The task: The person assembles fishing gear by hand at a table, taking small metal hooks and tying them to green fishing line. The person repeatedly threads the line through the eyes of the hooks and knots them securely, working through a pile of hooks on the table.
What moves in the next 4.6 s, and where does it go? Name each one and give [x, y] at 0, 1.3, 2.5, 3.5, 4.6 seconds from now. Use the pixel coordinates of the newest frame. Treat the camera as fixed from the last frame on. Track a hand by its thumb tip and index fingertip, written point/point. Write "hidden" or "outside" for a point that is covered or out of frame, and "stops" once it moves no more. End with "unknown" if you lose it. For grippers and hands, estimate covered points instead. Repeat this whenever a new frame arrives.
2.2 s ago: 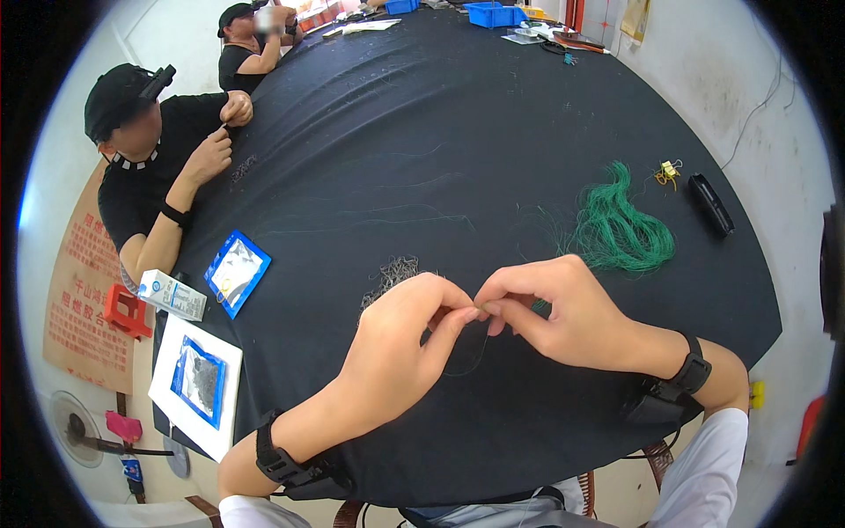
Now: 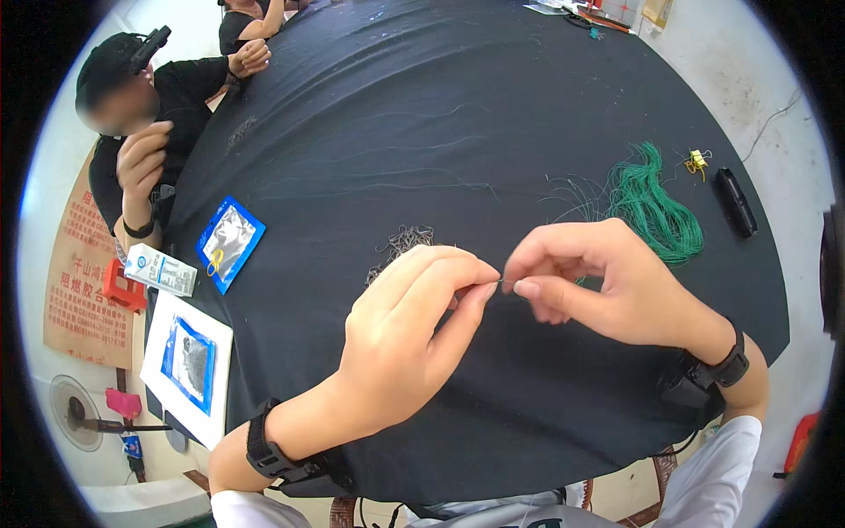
green fishing line strand: [503, 288] [417, 393] [368, 89] [384, 90] [384, 90]
small metal fishing hook: [502, 280] [525, 283] hidden hidden hidden
left hand: [474, 288]/[484, 273] [500, 286]/[504, 275] [268, 137]/[266, 141] [335, 174]/[330, 168] [469, 254]/[476, 211]
right hand: [528, 278]/[521, 279] [539, 283]/[534, 292] [482, 83]/[481, 81] [563, 188]/[565, 178] [567, 194]/[573, 186]

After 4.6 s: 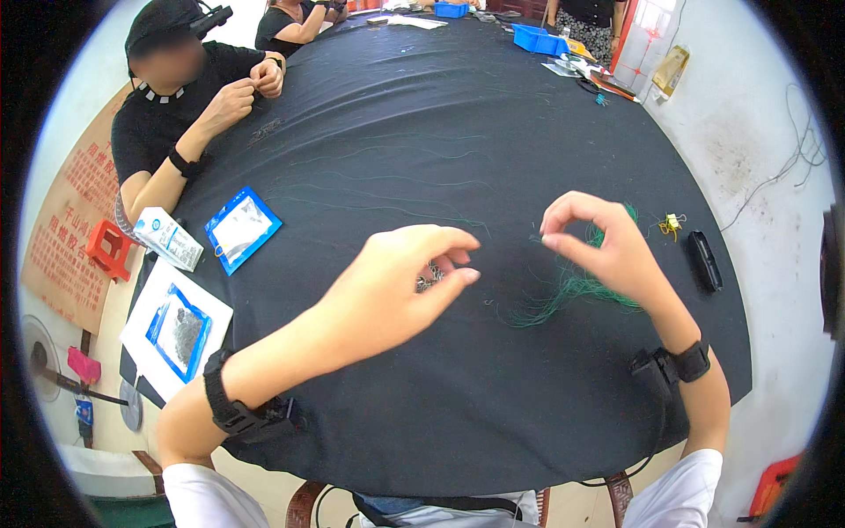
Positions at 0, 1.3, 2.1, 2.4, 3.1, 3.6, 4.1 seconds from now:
green fishing line strand: hidden [402, 170] [486, 340] [487, 350] stops
small metal fishing hook: hidden hidden hidden hidden [437, 309] [471, 316] [475, 326]
left hand: [464, 278]/[475, 244] [200, 131]/[242, 114] [459, 286]/[459, 281] [429, 277]/[427, 268] [430, 314]/[426, 304] [456, 322]/[457, 313] [460, 330]/[465, 318]
right hand: [550, 241]/[555, 236] [583, 307]/[574, 274] [492, 298]/[492, 314] [489, 299]/[484, 311] [492, 300]/[485, 315] [495, 319]/[494, 320] [488, 333]/[488, 328]

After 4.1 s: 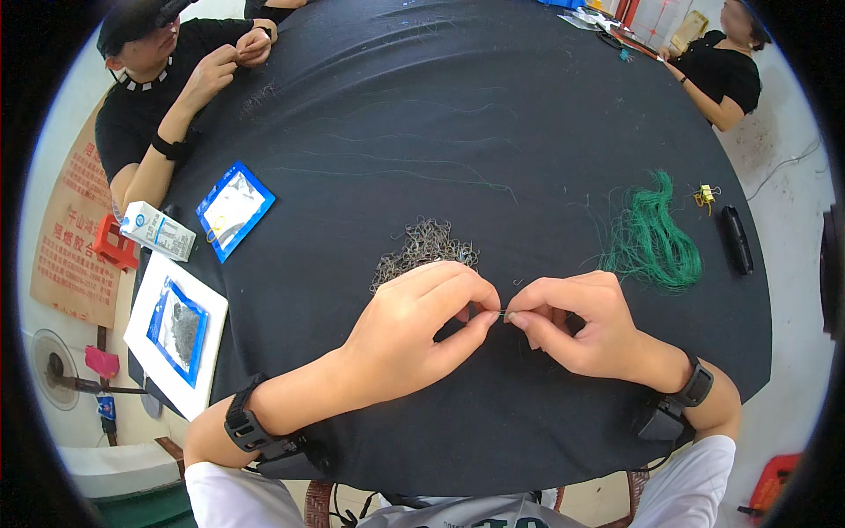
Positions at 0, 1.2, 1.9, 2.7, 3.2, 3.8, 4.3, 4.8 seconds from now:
green fishing line strand: [510, 343] [515, 371] stops

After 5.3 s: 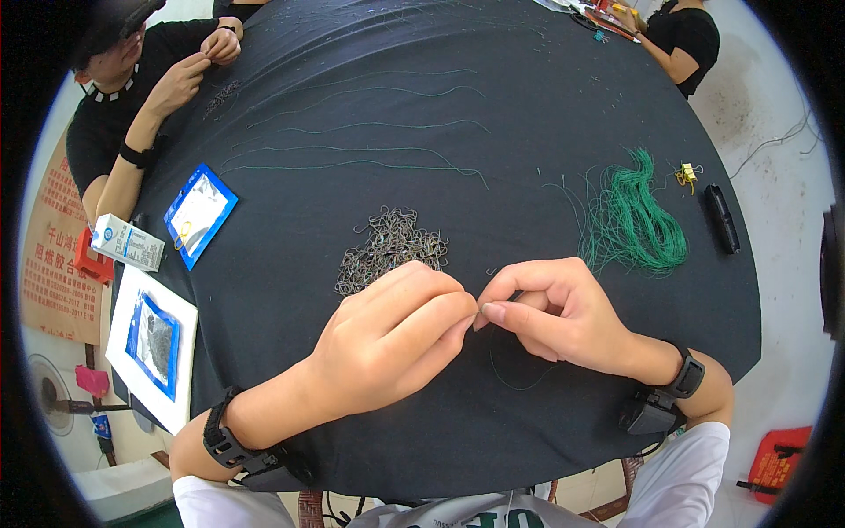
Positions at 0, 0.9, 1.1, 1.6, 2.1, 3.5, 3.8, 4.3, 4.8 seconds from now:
green fishing line strand: [494, 368] [495, 368] [495, 369] [483, 262] [417, 94] [483, 286] stops
small metal fishing hook: [477, 313] [482, 314] [481, 315] hidden hidden [479, 286] [482, 292] stops
left hand: [457, 315]/[466, 307] [462, 321]/[469, 312] [463, 320]/[467, 311] [415, 247]/[424, 243] [225, 125]/[239, 117] [449, 281]/[466, 289] [460, 285]/[473, 297] [458, 292]/[475, 301] [465, 295]/[477, 305]
right hand: [493, 311]/[484, 324] [497, 306]/[487, 326] [497, 311]/[489, 326] [505, 285]/[488, 290] [612, 125]/[589, 156] [527, 311]/[513, 276] [521, 310]/[511, 276] [523, 309]/[514, 271] [524, 300]/[514, 273]

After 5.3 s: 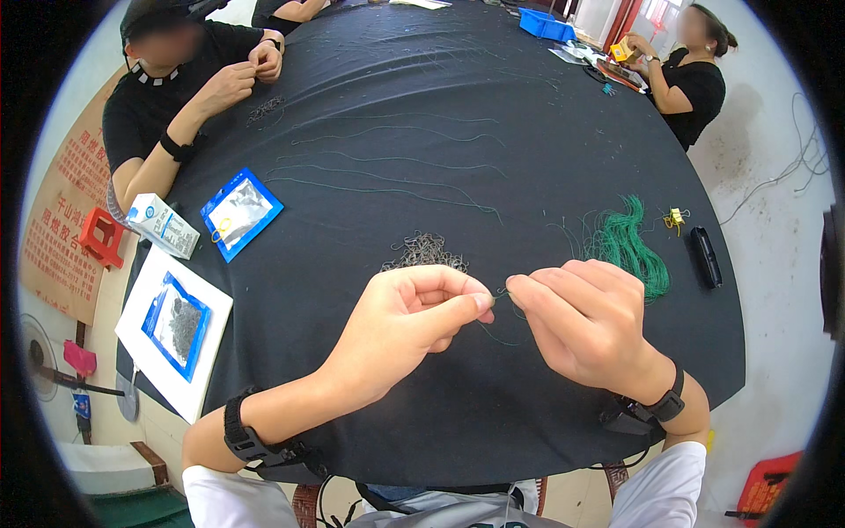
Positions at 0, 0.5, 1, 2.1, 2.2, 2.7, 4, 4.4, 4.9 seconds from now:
green fishing line strand: [502, 296] [499, 285] [489, 276] [514, 266] [515, 269] [509, 273] [495, 298] [489, 282] [490, 285]
small metal fishing hook: [495, 298] [485, 290] [476, 279] [488, 278] [490, 278] [492, 281] [489, 295] [480, 283] [480, 287]
left hand: [482, 297]/[488, 301] [472, 290]/[478, 292] [463, 281]/[468, 280] [471, 273]/[484, 300] [472, 273]/[485, 299] [475, 278]/[485, 292] [476, 294]/[481, 289] [465, 287]/[472, 279] [457, 294]/[464, 283]
right hand: [530, 305]/[525, 287] [518, 291]/[505, 270] [514, 291]/[497, 300] [463, 354]/[451, 373] [463, 355]/[453, 374] [466, 360]/[454, 373] [507, 311]/[499, 315] [499, 316]/[485, 323] [500, 322]/[489, 314]

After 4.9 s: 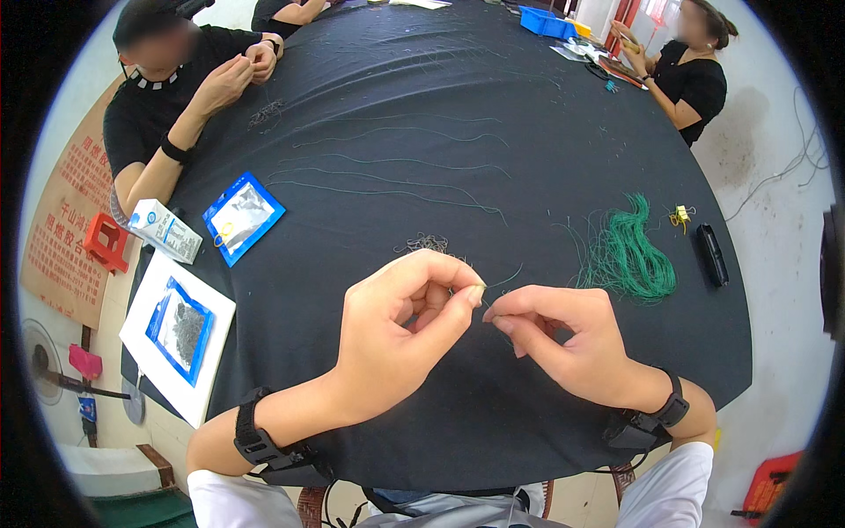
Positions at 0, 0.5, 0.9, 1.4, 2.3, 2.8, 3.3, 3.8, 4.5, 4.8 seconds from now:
green fishing line strand: [495, 288] [498, 294] [512, 290] [521, 287] [509, 300] [506, 294] [508, 300] [508, 310] [506, 296] [503, 292]
small metal fishing hook: [485, 289] [489, 295] [503, 315] [507, 315] [495, 304] [491, 298] [495, 303] [499, 313] [494, 303] [492, 299]
left hand: [462, 297]/[469, 286] [466, 304]/[474, 294] [479, 325]/[490, 311] [482, 326]/[497, 320] [476, 308]/[478, 300] [467, 303]/[475, 294] [473, 307]/[484, 299] [477, 317]/[488, 310] [471, 312]/[478, 301] [469, 304]/[477, 296]
right hand: [505, 325]/[495, 317] [509, 335]/[501, 321] [531, 316]/[530, 296] [532, 327]/[531, 307] [523, 328]/[529, 300] [520, 333]/[515, 313] [524, 343]/[514, 325] [531, 327]/[531, 300] [526, 334]/[530, 310] [514, 327]/[516, 318]

